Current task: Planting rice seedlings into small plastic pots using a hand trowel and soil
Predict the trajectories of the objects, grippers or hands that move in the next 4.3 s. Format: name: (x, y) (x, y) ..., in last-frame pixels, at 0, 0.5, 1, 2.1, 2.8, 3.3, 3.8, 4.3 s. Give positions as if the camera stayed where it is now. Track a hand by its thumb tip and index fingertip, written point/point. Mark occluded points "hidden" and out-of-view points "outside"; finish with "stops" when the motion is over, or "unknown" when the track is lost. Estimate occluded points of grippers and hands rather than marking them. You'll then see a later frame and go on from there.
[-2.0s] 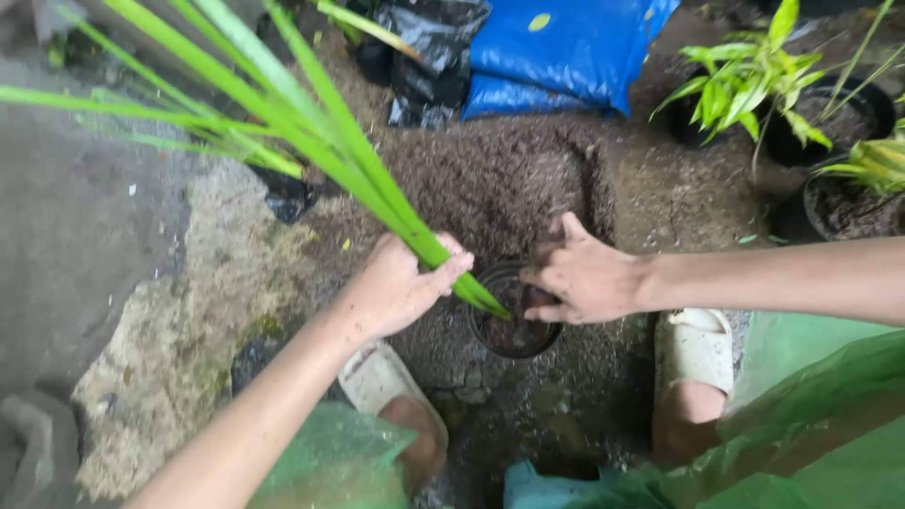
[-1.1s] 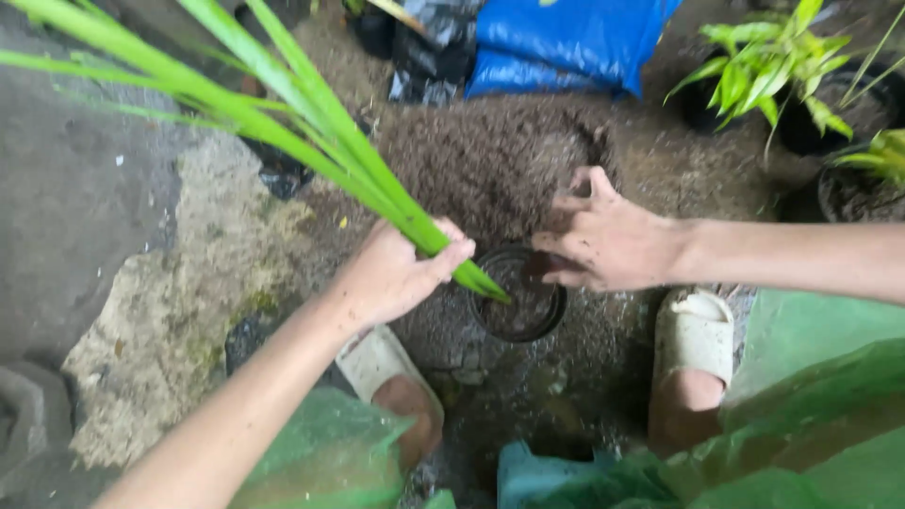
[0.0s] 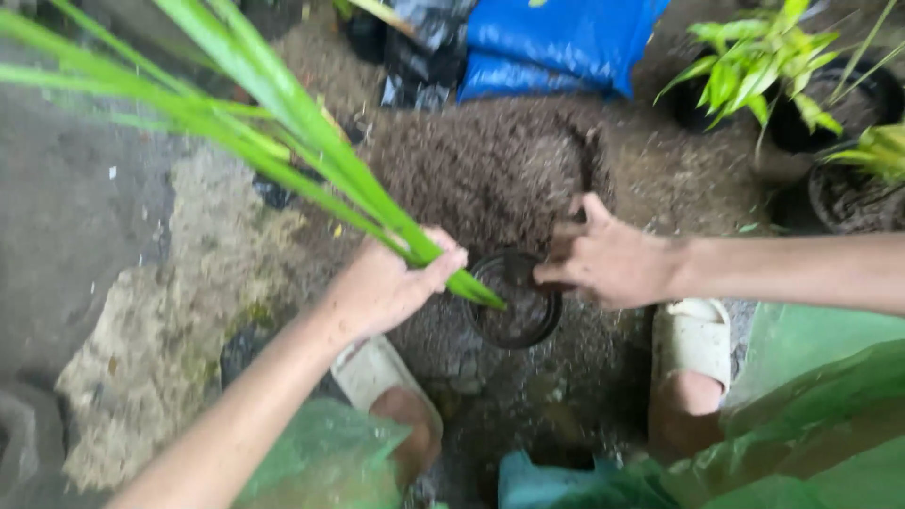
hand trowel with brown handle: (542, 280) (542, 291) (534, 288) (537, 288) (542, 306) (544, 321) stops
right hand: (580, 292)/(543, 279) (550, 308)/(553, 288) (535, 310)/(555, 291) (556, 302)/(530, 279) (593, 302)/(557, 333) (598, 321)/(562, 353) (608, 314)/(558, 342) (608, 338)/(559, 363)

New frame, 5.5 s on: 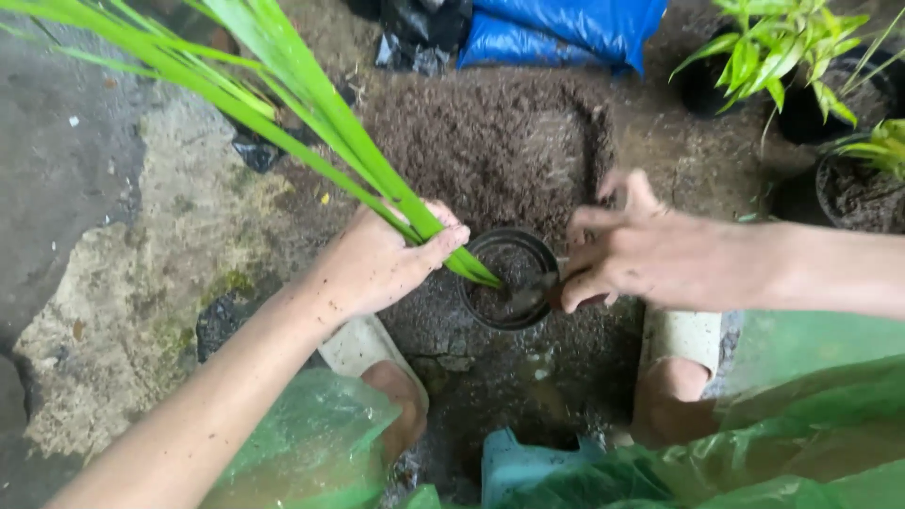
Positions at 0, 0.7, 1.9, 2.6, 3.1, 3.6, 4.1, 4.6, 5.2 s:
long-leaved green seedling: (363, 163) (362, 161) (361, 168) (363, 165) (357, 163) (356, 179) (359, 172) (352, 185) (363, 182)
hand trowel with brown handle: (553, 286) (553, 278) (548, 307) (552, 319) (555, 294) (554, 263) (537, 253) (538, 243) (547, 275)
left hand: (464, 228)/(459, 250) (463, 228)/(458, 248) (458, 230)/(451, 250) (461, 229)/(456, 247) (453, 229)/(457, 248) (459, 236)/(455, 258) (455, 237)/(456, 257) (467, 250)/(449, 275) (465, 246)/(456, 261)
right hand: (642, 270)/(565, 301) (626, 268)/(555, 301) (631, 297)/(555, 328) (622, 326)/(565, 346) (626, 293)/(581, 321) (628, 267)/(583, 279) (610, 268)/(581, 264) (612, 245)/(547, 242) (566, 263)/(563, 245)

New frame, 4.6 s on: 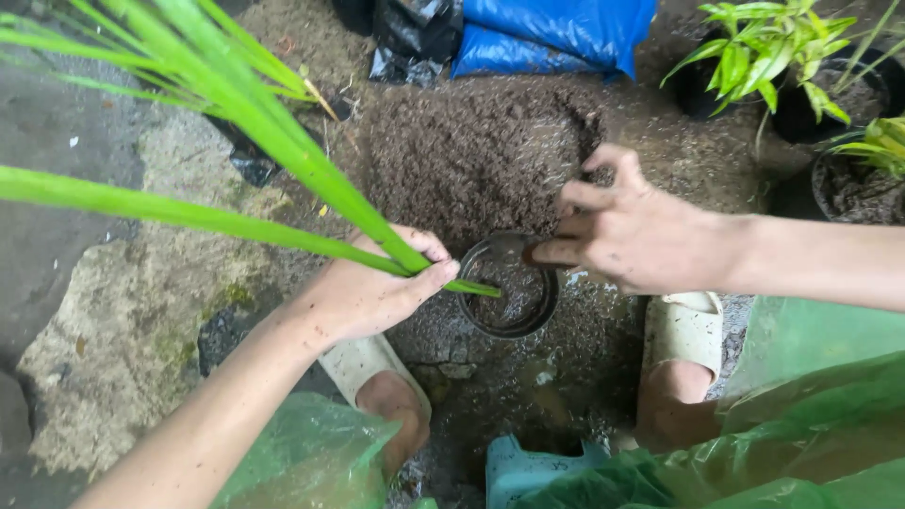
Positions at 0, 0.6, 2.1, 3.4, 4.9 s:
hand trowel with brown handle: (532, 252) (541, 284) (539, 284) (534, 257) (542, 281)
left hand: (459, 263)/(442, 287) (457, 258)/(449, 273) stops
right hand: (606, 253)/(540, 251) (559, 271)/(557, 253) (542, 284)/(563, 261) (577, 274)/(546, 258) (551, 309)/(560, 277)

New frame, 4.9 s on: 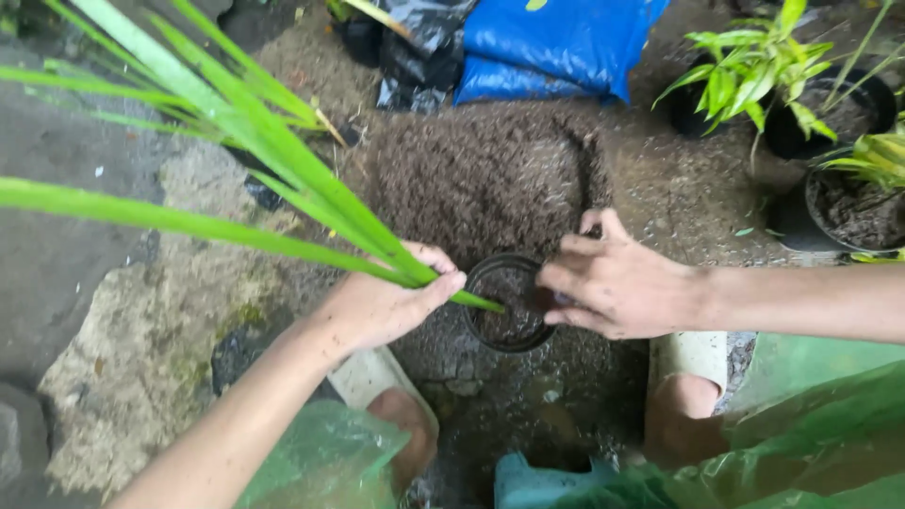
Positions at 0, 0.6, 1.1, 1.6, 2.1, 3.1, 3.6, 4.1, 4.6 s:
long-leaved green seedling: (346, 218) (355, 213) (357, 213) (356, 212) (360, 214) (366, 217) (360, 208) (401, 188) (406, 230)
hand trowel with brown handle: (539, 297) (535, 296) (524, 287) (524, 285) (528, 285) (533, 292) (542, 286) (614, 195) (612, 208)
left hand: (454, 273)/(453, 289) (460, 274)/(458, 286) (462, 276)/(462, 288) (458, 280)/(460, 289) (463, 277)/(462, 290) (458, 279)/(461, 287) (456, 272)/(458, 281) (476, 256)/(465, 260) (485, 266)/(481, 295)
right hand: (547, 324)/(556, 292) (555, 322)/(559, 289) (551, 316)/(543, 283) (573, 304)/(536, 290) (560, 316)/(557, 284) (537, 311)/(561, 285) (568, 301)/(564, 276) (675, 181)/(675, 181) (678, 232)/(639, 189)

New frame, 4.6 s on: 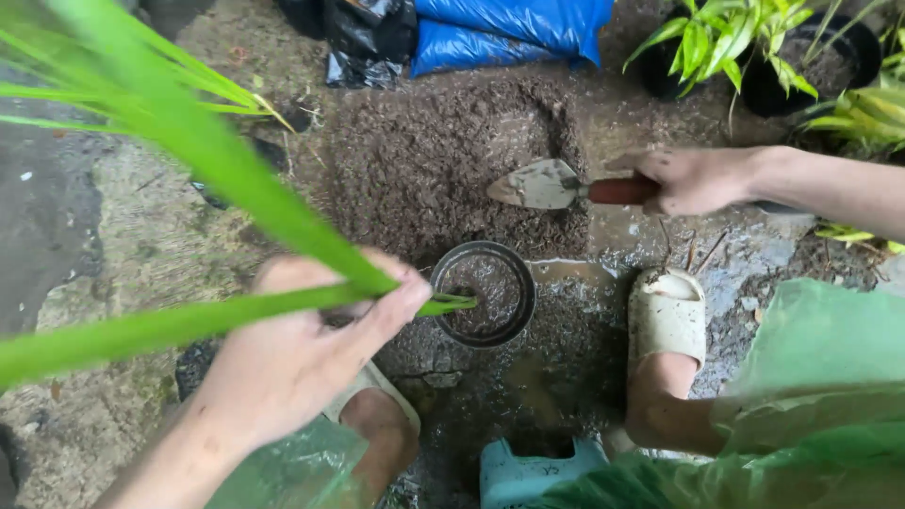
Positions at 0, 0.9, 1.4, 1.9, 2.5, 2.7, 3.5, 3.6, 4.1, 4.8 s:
long-leaved green seedling: (325, 254) hidden hidden (375, 341) (373, 338) (372, 317) (357, 306) stops
hand trowel with brown handle: (581, 189) (485, 181) (476, 163) (468, 149) (479, 127) (494, 142) (500, 171) (500, 170) (478, 173) (451, 188)
right hand: (651, 212)/(610, 166) (506, 196)/(520, 198) (496, 174)/(512, 165) (522, 159)/(493, 154) (534, 134)/(507, 133) (525, 153)/(515, 139) (535, 188)/(530, 179) (535, 190)/(529, 180) (510, 192)/(506, 183) (475, 203)/(477, 198)

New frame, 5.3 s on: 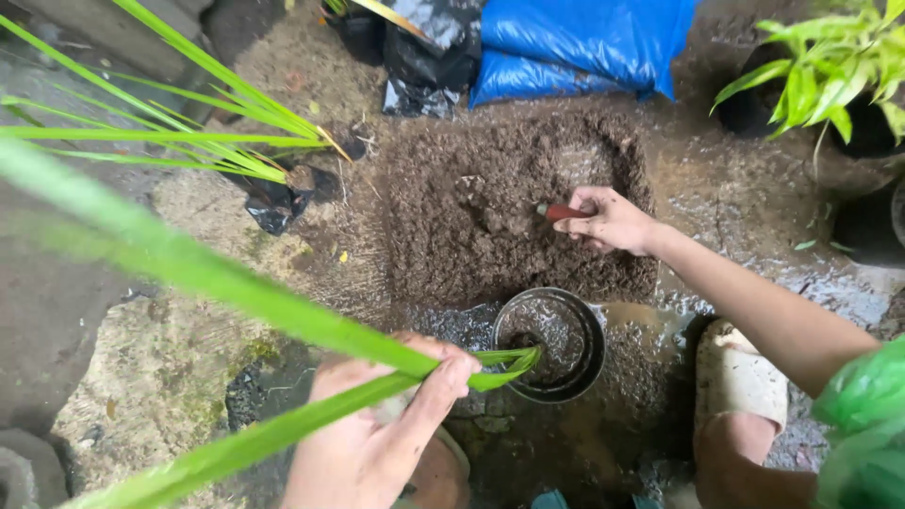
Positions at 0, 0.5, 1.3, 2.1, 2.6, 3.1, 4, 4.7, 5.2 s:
long-leaved green seedling: (361, 353) (401, 268) (472, 308) (429, 353) (387, 317) (398, 328) (380, 321) (394, 315) (381, 337)
hand trowel with brown handle: (542, 209) (599, 222) (604, 346) (597, 318) (637, 316) (612, 305) (605, 330) (589, 341) (580, 345)
left hand: (464, 371)/(473, 370) (490, 324)/(490, 325) (548, 392)/(533, 363) (532, 417)/(530, 401) (478, 328)/(485, 344) (485, 307)/(463, 315) (493, 295)/(500, 316) (481, 286)/(470, 324) (473, 299)/(477, 333)
right hand: (561, 227)/(572, 225) (615, 248)/(632, 242) (623, 382)/(642, 360) (597, 330)/(604, 290) (642, 359)/(668, 303) (616, 344)/(638, 306) (608, 350)/(639, 321) (588, 367)/(616, 329) (571, 368)/(606, 318)

